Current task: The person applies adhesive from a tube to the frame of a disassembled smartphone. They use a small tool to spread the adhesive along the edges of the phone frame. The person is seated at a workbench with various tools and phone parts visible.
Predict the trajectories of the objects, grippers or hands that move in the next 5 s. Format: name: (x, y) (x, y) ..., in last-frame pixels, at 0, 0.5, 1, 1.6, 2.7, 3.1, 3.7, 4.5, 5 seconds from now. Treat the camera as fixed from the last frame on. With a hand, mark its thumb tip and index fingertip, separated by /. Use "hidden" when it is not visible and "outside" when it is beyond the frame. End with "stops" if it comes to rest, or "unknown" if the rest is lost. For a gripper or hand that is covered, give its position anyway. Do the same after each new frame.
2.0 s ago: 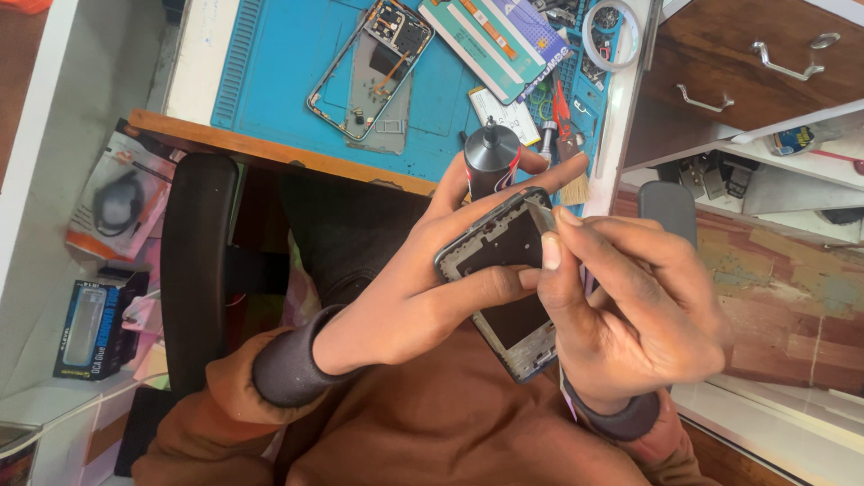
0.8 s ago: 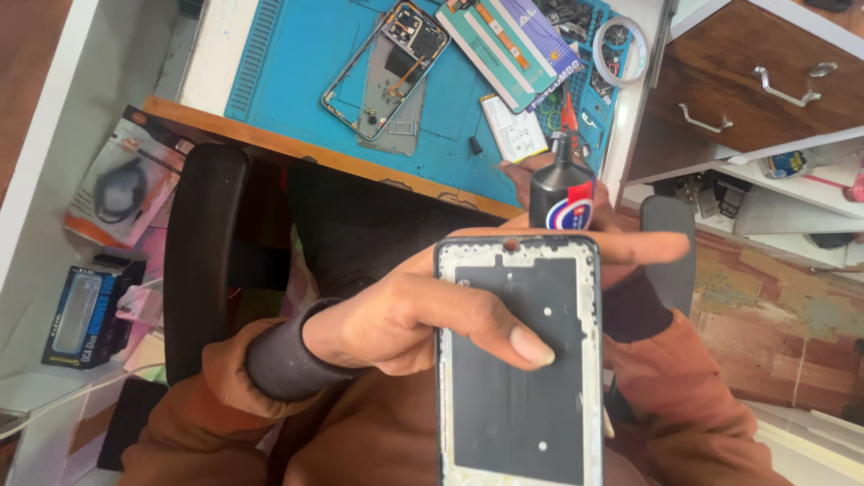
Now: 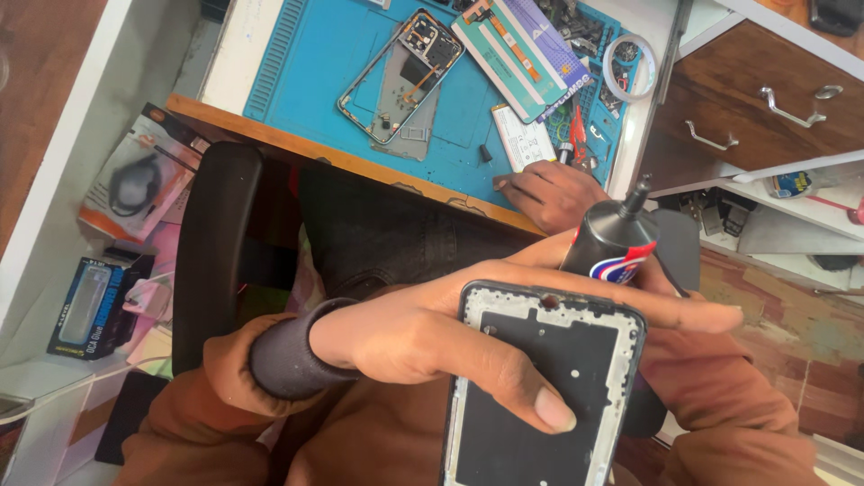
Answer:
black and grey smartphone frame: (537, 410) (525, 412) (493, 373) (498, 326) (507, 366) (514, 293) (546, 286) (549, 295) (545, 294)
red, blue and black adhesive tube: (607, 251) (599, 260) (542, 227) (518, 198) (550, 212) (500, 161) (503, 165) (515, 177) (516, 177)
small metal razor blade: (498, 181) (495, 183) (608, 125) hidden hidden (629, 101) (566, 210) (561, 229) (564, 217)
left hand: (503, 420)/(625, 334) (495, 423)/(618, 335) (495, 378)/(601, 283) (515, 319)/(580, 240) (523, 345)/(610, 239) (528, 276)/(576, 184) (554, 276)/(580, 197) (552, 295)/(570, 181) (560, 294)/(586, 214)
right hand: (521, 209)/(501, 176) (523, 207)/(496, 180) (620, 143)/(619, 125) (593, 147)/(604, 125) (549, 171)/(563, 165) (638, 114)/(682, 75) (577, 225)/(601, 200) (557, 244)/(580, 225) (565, 236)/(590, 216)

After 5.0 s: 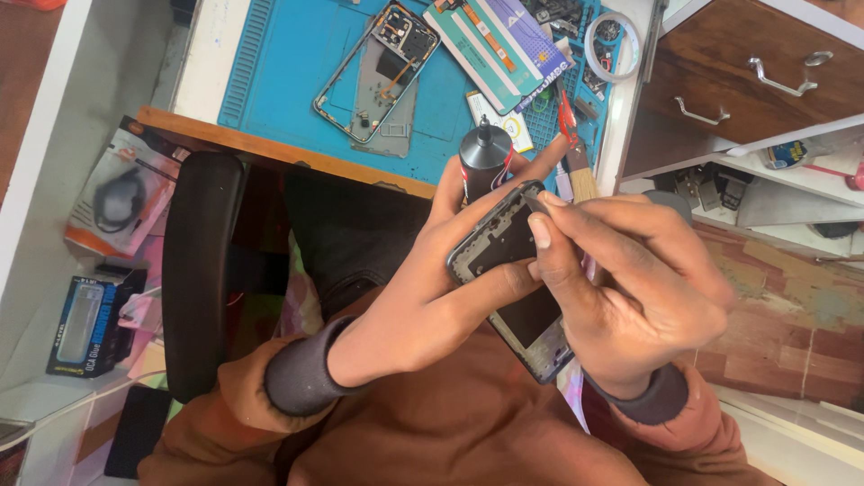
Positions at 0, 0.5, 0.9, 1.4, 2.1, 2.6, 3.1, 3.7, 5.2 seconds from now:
black and grey smartphone frame: (521, 283) (522, 283) (522, 283) (525, 289) (498, 392) (516, 400) (518, 402) (506, 310) (525, 313)
red, blue and black adhesive tube: (486, 165) (485, 165) (490, 166) (490, 169) (543, 206) (576, 230) (572, 232) (492, 165) (513, 178)
small metal razor blade: (536, 204) (540, 210) (544, 205) (562, 222) (497, 158) (498, 172) (504, 175) (639, 162) (546, 253)
left hand: (536, 283)/(560, 199) (542, 282)/(566, 205) (542, 284)/(567, 223) (548, 297)/(575, 177) (479, 382)/(590, 294) (484, 418)/(608, 302) (496, 420)/(603, 309) (526, 311)/(568, 167) (551, 321)/(594, 250)
right hand: (538, 223)/(562, 202) (547, 227)/(571, 206) (548, 223)/(575, 204) (575, 240)/(600, 221) (522, 199)/(521, 165) (508, 222)/(497, 184) (522, 207)/(527, 184) (647, 183)/(657, 156) (552, 259)/(571, 254)

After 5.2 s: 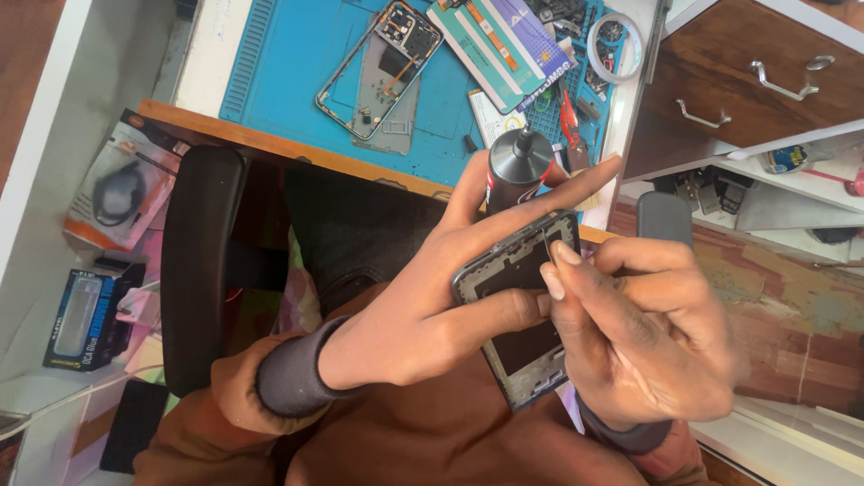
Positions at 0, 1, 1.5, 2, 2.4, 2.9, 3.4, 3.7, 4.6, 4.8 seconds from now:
black and grey smartphone frame: (527, 311) (526, 316) (528, 318) (520, 306) (531, 317) (494, 387) (513, 402) (499, 394) (476, 211) (485, 209)
red, blue and black adhesive tube: (518, 175) (521, 185) (520, 183) (508, 175) (517, 178) (534, 199) (572, 221) (552, 212) (715, 194) (625, 242)
small metal razor blade: (549, 251) (572, 256) (579, 260) (545, 246) (647, 290) (518, 166) (502, 172) (499, 180) hidden hidden
left hand: (552, 319)/(597, 249) (545, 328)/(603, 252) (551, 332)/(604, 234) (534, 312)/(585, 234) (541, 330)/(598, 190) (475, 382)/(588, 259) (484, 407)/(601, 295) (502, 392)/(610, 299) (476, 198)/(475, 114) (495, 197)/(474, 132)
right hand: (554, 257)/(574, 253) (573, 263)/(603, 259) (579, 268)/(611, 262) (554, 255)/(570, 244) (642, 303)/(665, 279) (566, 180)/(556, 159) (572, 205)/(542, 178) (586, 212)/(539, 172) (794, 223)/(724, 194) (672, 270)/(643, 214)

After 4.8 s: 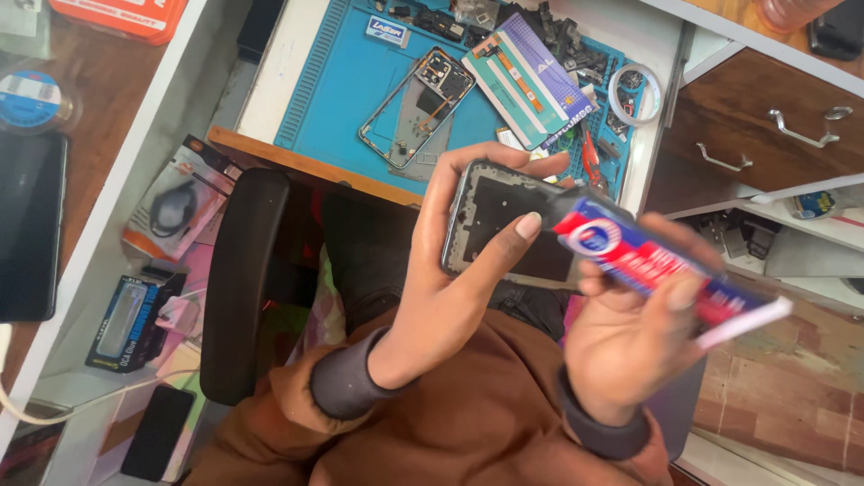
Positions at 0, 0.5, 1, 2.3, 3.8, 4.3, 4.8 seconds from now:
black and grey smartphone frame: (527, 229) (549, 238) (546, 240) (540, 232) stops
red, blue and black adhesive tube: (651, 266) (608, 290) (606, 290) (585, 288) (592, 291) stops
left hand: (536, 219)/(519, 165) (528, 256)/(529, 164) (525, 257)/(530, 167) (524, 253)/(522, 162) stops
right hand: (695, 291)/(667, 242) (619, 315)/(624, 251) (613, 311)/(618, 257) (593, 297)/(610, 246) (598, 302)/(610, 252) stops

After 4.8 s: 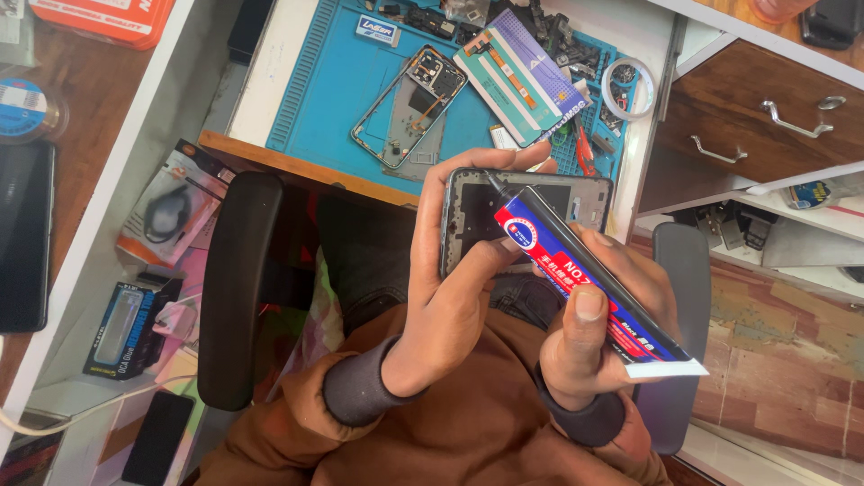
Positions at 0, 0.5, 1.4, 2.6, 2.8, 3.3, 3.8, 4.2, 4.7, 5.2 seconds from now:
black and grey smartphone frame: (525, 224) (525, 223) (577, 214) (483, 205) stops
red, blue and black adhesive tube: (585, 281) (587, 281) (690, 140) (525, 252) (520, 250) (523, 249) (525, 251) (525, 254) (521, 255) (530, 252)
left hand: (512, 243)/(503, 151) (511, 244)/(503, 155) (483, 210)/(562, 142) (466, 148)/(530, 126) (467, 148)/(532, 128) stops
right hand: (592, 289)/(602, 241) (593, 288)/(606, 242) (735, 166)/(668, 132) (521, 247)/(529, 215) (515, 247)/(523, 215) (520, 245)/(527, 216) (522, 247)/(527, 216) (521, 247)/(529, 218) (519, 249)/(527, 221) (528, 246)/(536, 217)

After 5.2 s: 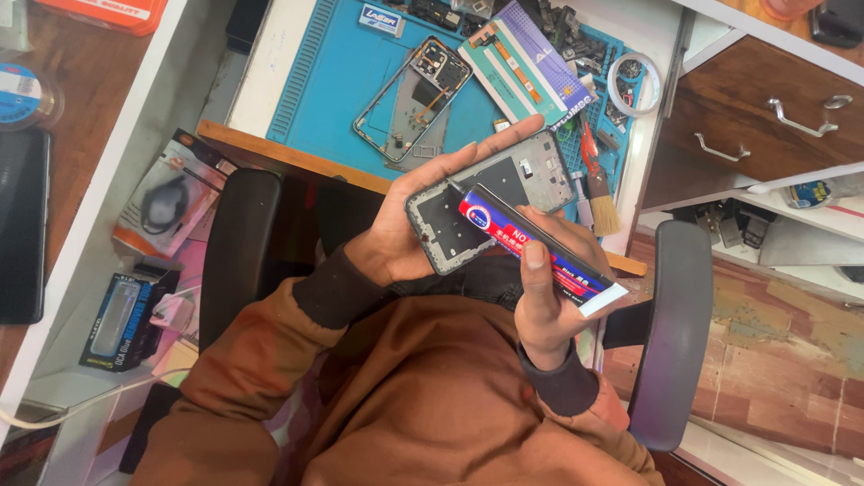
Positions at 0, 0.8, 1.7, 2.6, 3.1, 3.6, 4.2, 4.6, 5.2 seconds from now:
red, blue and black adhesive tube: (535, 247) (533, 245) (543, 241) (545, 244) (546, 244) (554, 240) stops
right hand: (532, 241)/(541, 212) (534, 240)/(540, 212) (545, 236)/(552, 208) (546, 239)/(553, 213) (546, 241)/(554, 211) (554, 235)/(560, 209) (554, 236)/(564, 211) (556, 235)/(565, 208) (561, 234)/(568, 207)

